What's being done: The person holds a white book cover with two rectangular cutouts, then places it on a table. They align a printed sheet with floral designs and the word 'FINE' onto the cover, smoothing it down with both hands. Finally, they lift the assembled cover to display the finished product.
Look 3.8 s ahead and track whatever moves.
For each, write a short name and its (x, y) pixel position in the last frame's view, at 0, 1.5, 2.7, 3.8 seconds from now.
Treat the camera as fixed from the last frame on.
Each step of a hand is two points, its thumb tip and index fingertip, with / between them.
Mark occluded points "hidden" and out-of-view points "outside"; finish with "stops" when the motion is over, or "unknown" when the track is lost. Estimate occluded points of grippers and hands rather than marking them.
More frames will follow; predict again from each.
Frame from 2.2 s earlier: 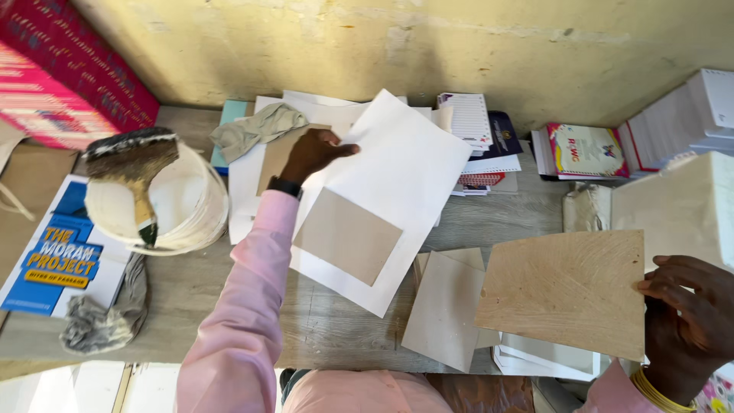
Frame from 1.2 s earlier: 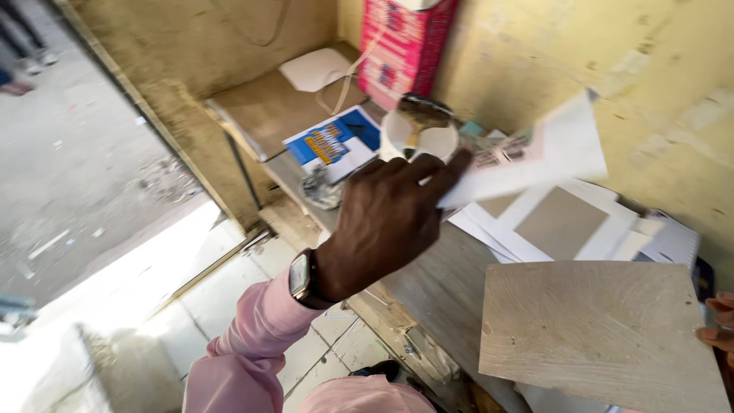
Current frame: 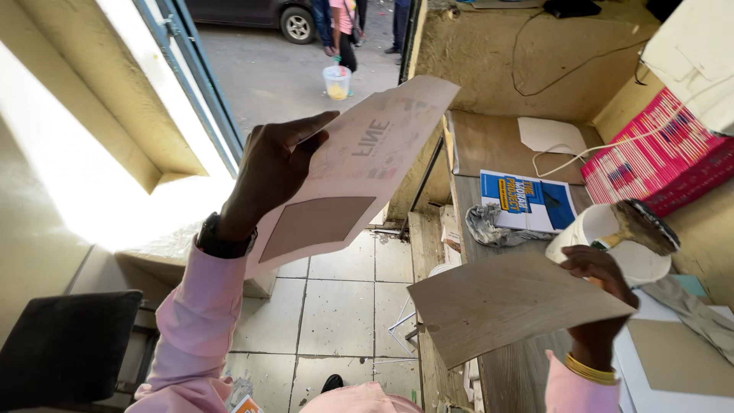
large white printed cover sheet: (350, 174) (395, 145) (329, 218) (242, 183)
glue-coated grey cardboard panel: (510, 303) (441, 135) (394, 125) (261, 119)
left hand: (318, 143)/(334, 119) (291, 143)/(232, 181) (295, 216)/(276, 234) (141, 160)/(66, 206)
right hand: (582, 287)/(574, 280) (498, 160)/(493, 137) (450, 143)/(449, 144) (465, 127)/(466, 142)

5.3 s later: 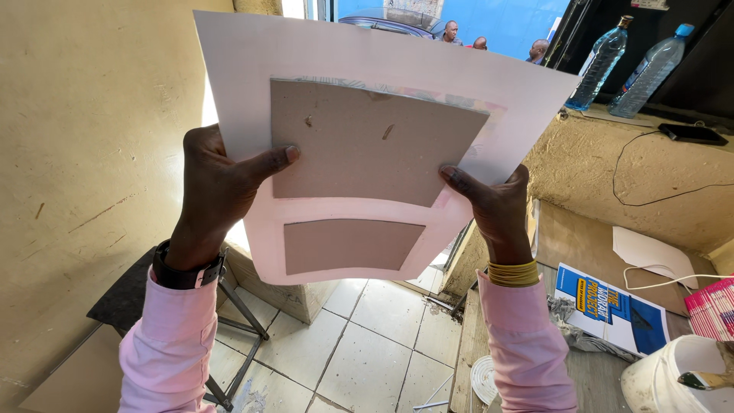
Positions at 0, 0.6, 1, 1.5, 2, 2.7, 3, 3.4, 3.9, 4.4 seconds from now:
large white printed cover sheet: (367, 174) (376, 176) (392, 178) (404, 185) (397, 179) (407, 188) (411, 189) (407, 174) (414, 172) (434, 164)
glue-coated grey cardboard panel: (370, 143) (378, 146) (394, 145) (406, 153) (403, 153) (409, 160) (414, 158) (404, 138) (411, 140) (443, 134)
left hand: (298, 158)/(287, 156) (315, 158)/(301, 156) (336, 158)/(320, 152) (344, 167)/(329, 157) (344, 166)/(329, 159) (352, 177)/(334, 169) (347, 179)/(333, 168) (341, 165)/(322, 152) (354, 171)/(333, 156) (363, 164)/(354, 163)
right hand: (445, 180)/(471, 163) (455, 176)/(475, 166) (466, 180)/(488, 165) (478, 171)/(502, 163) (475, 178)/(506, 145) (476, 161)/(517, 143) (491, 162)/(523, 146) (471, 196)/(495, 180) (478, 190)/(497, 179) (497, 192)/(515, 182)

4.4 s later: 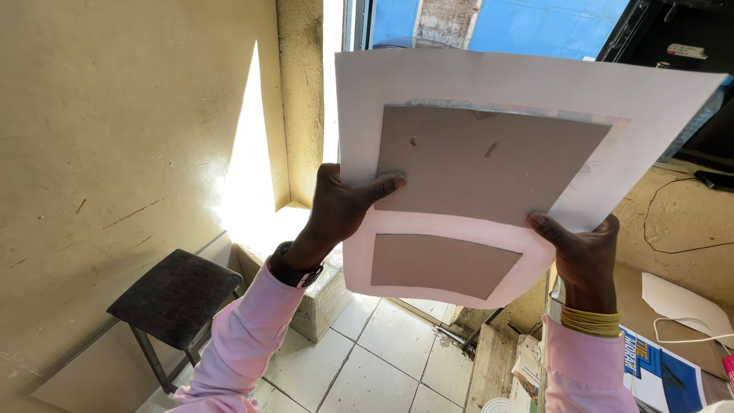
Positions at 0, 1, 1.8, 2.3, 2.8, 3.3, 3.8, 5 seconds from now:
large white printed cover sheet: (470, 193) (464, 201) (475, 201) (473, 203) (466, 199) (461, 208) stops
glue-coated grey cardboard panel: (482, 164) (470, 171) (487, 172) (488, 174) (478, 172) (464, 182) (464, 180) (470, 174)
left hand: (403, 187)/(394, 186) (412, 197)/(386, 202) (420, 194)/(396, 199) (407, 192)/(391, 194) (404, 188)/(384, 192) (405, 194)/(382, 198) (399, 195)/(379, 197) (396, 192)/(374, 198)
right hand: (531, 225)/(551, 217) (529, 227)/(545, 224) (539, 227)/(553, 223) (539, 233)/(564, 226) (545, 250)/(568, 242) (539, 197)/(560, 198) (544, 195)/(565, 199) (545, 177)/(567, 179)

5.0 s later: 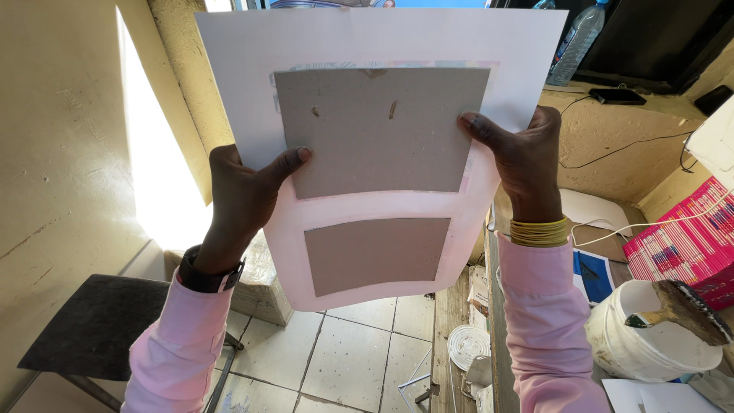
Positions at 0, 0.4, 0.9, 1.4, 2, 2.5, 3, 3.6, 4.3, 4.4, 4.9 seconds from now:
large white printed cover sheet: (378, 166) (379, 166) (378, 167) (391, 142) (390, 141) (388, 140) (382, 143) (384, 146) (366, 155) (365, 154) (361, 143)
glue-coated grey cardboard panel: (381, 131) (382, 131) (382, 132) (402, 104) (397, 113) (395, 112) (390, 116) (391, 117) (366, 123) (365, 122) (364, 110)
left hand: (307, 165)/(285, 176) (304, 162)/(282, 173) (304, 164)/(284, 173) (320, 141)/(250, 166) (308, 148)/(279, 174) (306, 148)/(273, 178) (303, 154)/(290, 164) (306, 156)/(284, 167) (303, 149)/(277, 155) (302, 148)/(275, 152) (289, 135)/(264, 138)
right hand: (455, 121)/(475, 120) (460, 121)/(479, 117) (461, 126)/(478, 123) (464, 145)/(488, 127) (458, 146)/(483, 122) (455, 143)/(487, 124) (451, 143)/(493, 129) (453, 146)/(484, 119) (437, 149)/(457, 140) (436, 149)/(457, 140) (443, 144)/(468, 134)

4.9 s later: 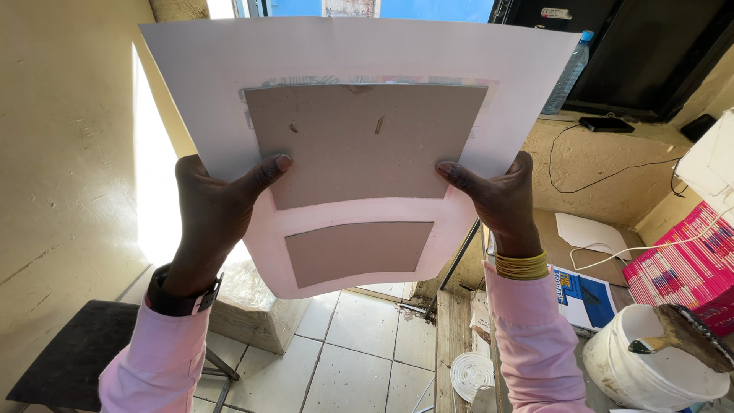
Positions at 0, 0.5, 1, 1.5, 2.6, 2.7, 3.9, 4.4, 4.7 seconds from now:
large white printed cover sheet: (361, 172) (364, 172) (381, 170) (371, 175) (382, 172) (383, 173) (386, 166) (383, 163) (381, 162)
glue-coated grey cardboard panel: (364, 142) (368, 141) (388, 137) (375, 144) (391, 143) (392, 143) (395, 136) stops
left hand: (294, 166)/(270, 168) (289, 169)/(270, 174) (299, 165)/(243, 195) (306, 169)/(281, 184) (308, 172)/(277, 192) (312, 174)/(256, 196) (307, 165)/(236, 189) (305, 159)/(258, 187) (305, 157)/(260, 183)
right hand: (438, 173)/(462, 164) (438, 174)/(461, 159) (450, 170)/(468, 156) (438, 173)/(460, 155) (453, 172)/(470, 157) (456, 172)/(476, 159) (458, 173)/(485, 158) (460, 171)/(487, 158) (459, 171)/(491, 155)

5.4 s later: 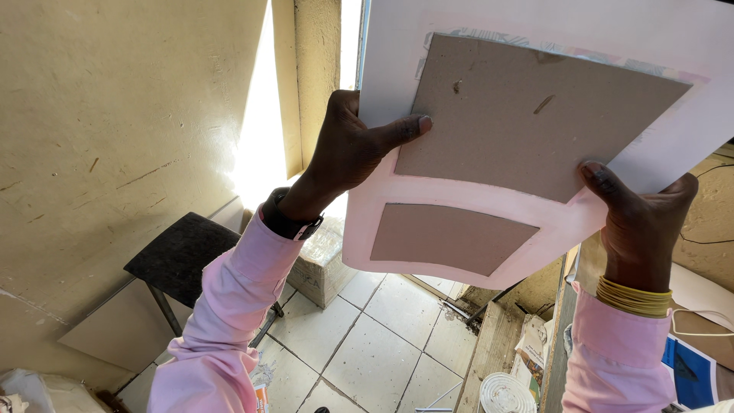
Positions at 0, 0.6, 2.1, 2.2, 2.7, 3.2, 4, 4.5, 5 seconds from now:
large white printed cover sheet: (505, 147) (507, 150) (488, 169) (485, 173) (481, 168) (485, 187) (492, 180) (499, 153) (518, 129)
glue-coated grey cardboard panel: (528, 116) (527, 121) (502, 139) (500, 144) (489, 143) (496, 164) (506, 162) (516, 126) (536, 100)
left hand: (430, 131)/(374, 137) (420, 149)/(373, 140) (426, 155)/(413, 150) (427, 137)/(414, 138) (429, 119)/(413, 129) (431, 136)/(415, 144) (429, 148)/(408, 153) (420, 155)/(383, 155) (426, 153)/(408, 161)
right hand: (581, 173)/(615, 166) (584, 178)/(623, 161) (571, 160)/(592, 163) (570, 166)/(599, 166) (553, 171)/(576, 173) (576, 178)/(605, 174) (587, 180)/(630, 175) (559, 200)/(598, 168) (583, 184)/(605, 186)

